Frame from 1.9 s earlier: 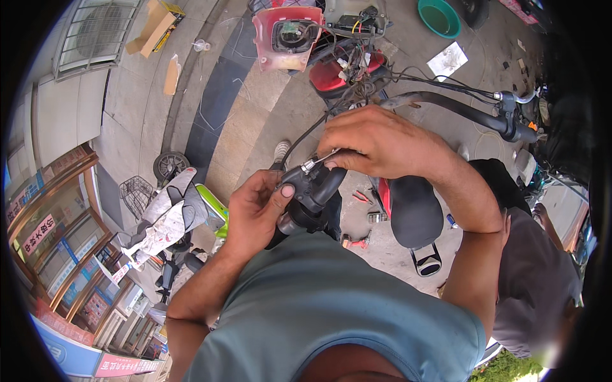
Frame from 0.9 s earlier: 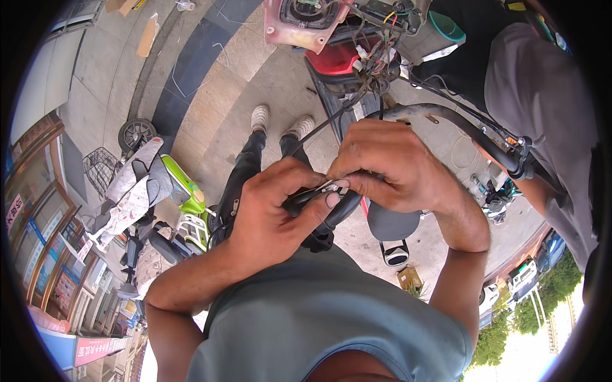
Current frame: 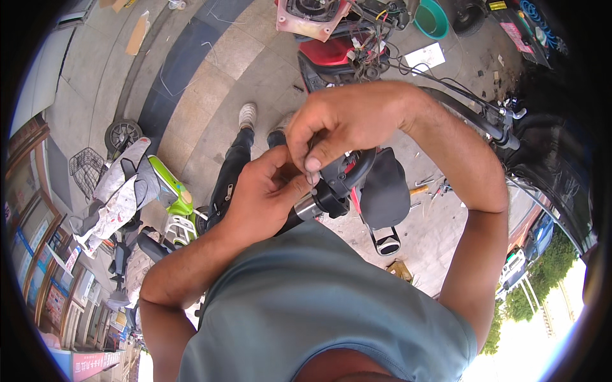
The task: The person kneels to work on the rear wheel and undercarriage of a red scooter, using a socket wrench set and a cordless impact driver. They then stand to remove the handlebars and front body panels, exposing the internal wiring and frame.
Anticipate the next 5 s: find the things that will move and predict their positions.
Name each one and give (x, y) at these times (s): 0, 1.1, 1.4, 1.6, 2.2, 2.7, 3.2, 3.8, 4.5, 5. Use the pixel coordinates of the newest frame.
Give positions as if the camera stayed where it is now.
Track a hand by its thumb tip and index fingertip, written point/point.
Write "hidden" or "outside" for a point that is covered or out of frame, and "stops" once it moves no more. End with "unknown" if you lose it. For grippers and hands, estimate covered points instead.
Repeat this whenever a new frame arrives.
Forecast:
black handlebar with brake levers: (421, 93) (384, 99) (388, 90) (382, 85) (386, 89) (407, 97) (420, 125) (459, 192) (384, 157) (359, 142)
left hand: (313, 177)/(312, 163) (342, 112)/(345, 119) (331, 123)/(360, 152) (322, 128)/(348, 141) (310, 118)/(330, 138) (278, 152)/(306, 163) (303, 240)/(280, 225) (332, 289)/(300, 269) (291, 221)/(277, 212) (268, 173)/(260, 166)
right hand: (311, 163)/(308, 158) (440, 129)/(447, 120) (368, 73)/(377, 72) (370, 66)/(369, 71) (369, 77)/(368, 78) (487, 143)/(500, 130) (509, 139)/(514, 131) (522, 188)/(531, 180) (428, 184)/(433, 175) (408, 165)/(412, 157)

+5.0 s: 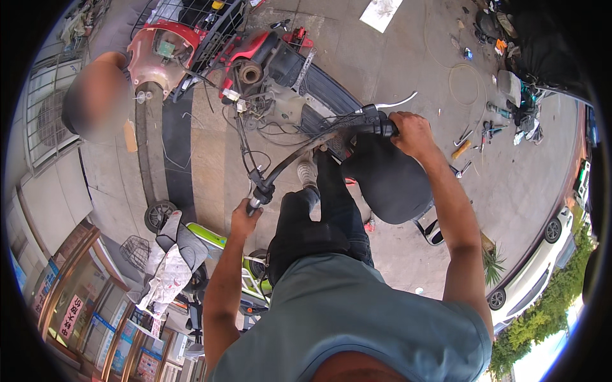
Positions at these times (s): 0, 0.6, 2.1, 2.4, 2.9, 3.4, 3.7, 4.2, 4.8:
black handlebar with brake levers: (316, 142) (298, 127) (315, 109) (312, 101) (308, 88) (321, 101) stops
red headlight housing: (161, 55) (161, 55) (161, 55) (161, 55) (161, 55) (161, 55) (161, 55) (244, 149) (304, 98)
left hand: (261, 210)/(252, 206) (274, 188)/(269, 180) (274, 171)/(261, 165) (262, 155)/(253, 149) (258, 136)/(249, 130) (249, 174)/(248, 171) (262, 215)/(262, 206) (222, 147)/(218, 136) (299, 128)/(292, 116)
right hand: (396, 136)/(395, 123) (386, 111)/(377, 97) (385, 132)/(378, 122) (384, 137)/(371, 135) (365, 126)/(371, 114) (351, 90)/(348, 94) (281, 118)/(275, 112) (258, 124)/(268, 102) (308, 84)/(296, 73)

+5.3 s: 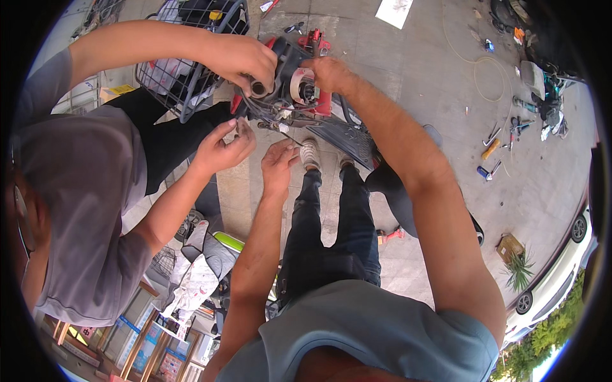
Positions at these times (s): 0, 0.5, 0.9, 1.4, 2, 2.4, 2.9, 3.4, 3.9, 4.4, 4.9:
small dark metal ring: hidden (312, 89) (351, 158) (420, 314) (521, 286) (547, 233) (511, 45) outside (308, 5) stops
red jack handle with black grip: hidden outside outside outside outside outside outside outside outside (277, 4) (281, 9)
left hand: (290, 147)/(291, 142) (277, 156)/(278, 152) (294, 172)/(297, 168) (417, 235)/(419, 225) (498, 270)/(507, 257) (534, 230)/(541, 220) (495, 123)/(483, 115) (357, 80)/(348, 85) (296, 104)/(287, 117) (285, 115)/(278, 132) (262, 137)/(253, 151)
right hand: (316, 79)/(305, 68) (317, 90)/(314, 83) (339, 159)/(337, 149) (411, 307)/(415, 299) (510, 280)/(512, 272) (539, 231)/(539, 221) (497, 48)/(494, 44) outside (307, 6)/(299, 3) (277, 7)/(271, 7) (286, 8)/(281, 8)

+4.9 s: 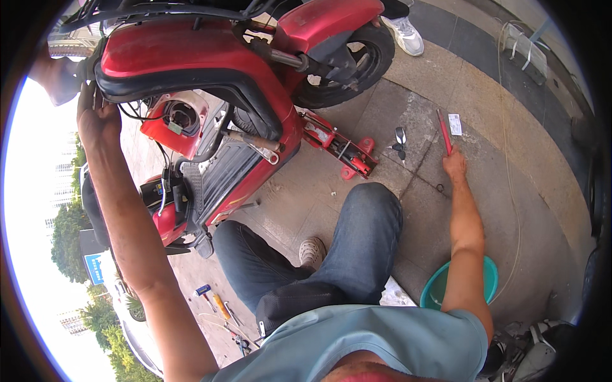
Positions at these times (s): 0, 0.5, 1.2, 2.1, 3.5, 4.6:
red jack handle with black grip: (448, 145) (416, 193) (412, 209) (412, 199) (388, 206) (395, 191)
left hand: (88, 82)/(96, 71) (94, 71)/(104, 57) (98, 65)/(109, 53) (100, 63)/(112, 49) (93, 63)/(100, 49) (101, 57)/(100, 39)
right hand: (449, 154)/(454, 148) (412, 199)/(417, 195) (403, 209)/(409, 207) (402, 191)/(411, 189) (393, 201)/(396, 194) (406, 194)/(414, 193)

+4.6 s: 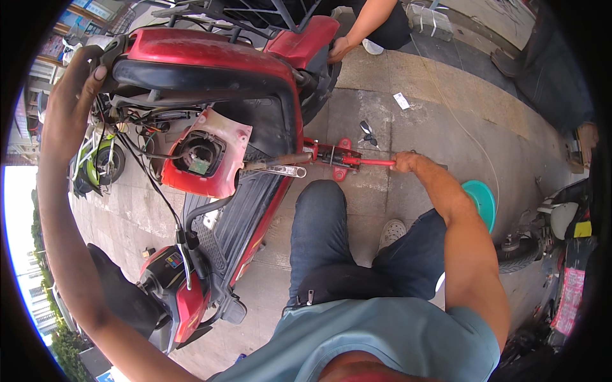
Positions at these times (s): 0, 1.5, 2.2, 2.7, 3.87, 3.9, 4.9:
red jack handle with black grip: (392, 163) (413, 176) stops
left hand: (100, 66)/(90, 51) (76, 80)/(81, 66) (78, 62)/(74, 93) (82, 65)/(81, 47) (91, 55)/(89, 58) (89, 57)/(88, 58) (93, 65)/(90, 68)
right hand: (390, 170)/(393, 167) (331, 80)/(318, 84) (336, 78)/(321, 85) (337, 76)/(324, 83) (342, 73)/(326, 85) stops

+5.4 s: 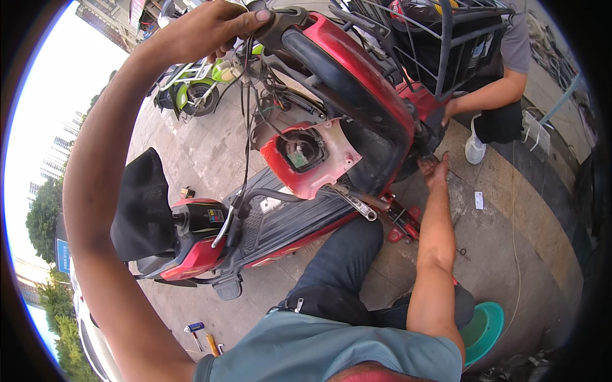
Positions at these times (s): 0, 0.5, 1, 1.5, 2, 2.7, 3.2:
left hand: (259, 21)/(242, 21) (276, 9)/(258, 16) (275, 19)/(267, 2) (268, 32)/outside (264, 53)/(238, 40) (269, 44)/(258, 2) (268, 48)/(255, 21)
right hand: (446, 152)/(426, 154) (449, 156)/(433, 161) (478, 187)/(478, 188) (436, 216)/(445, 207) (440, 227)/(449, 215) stops

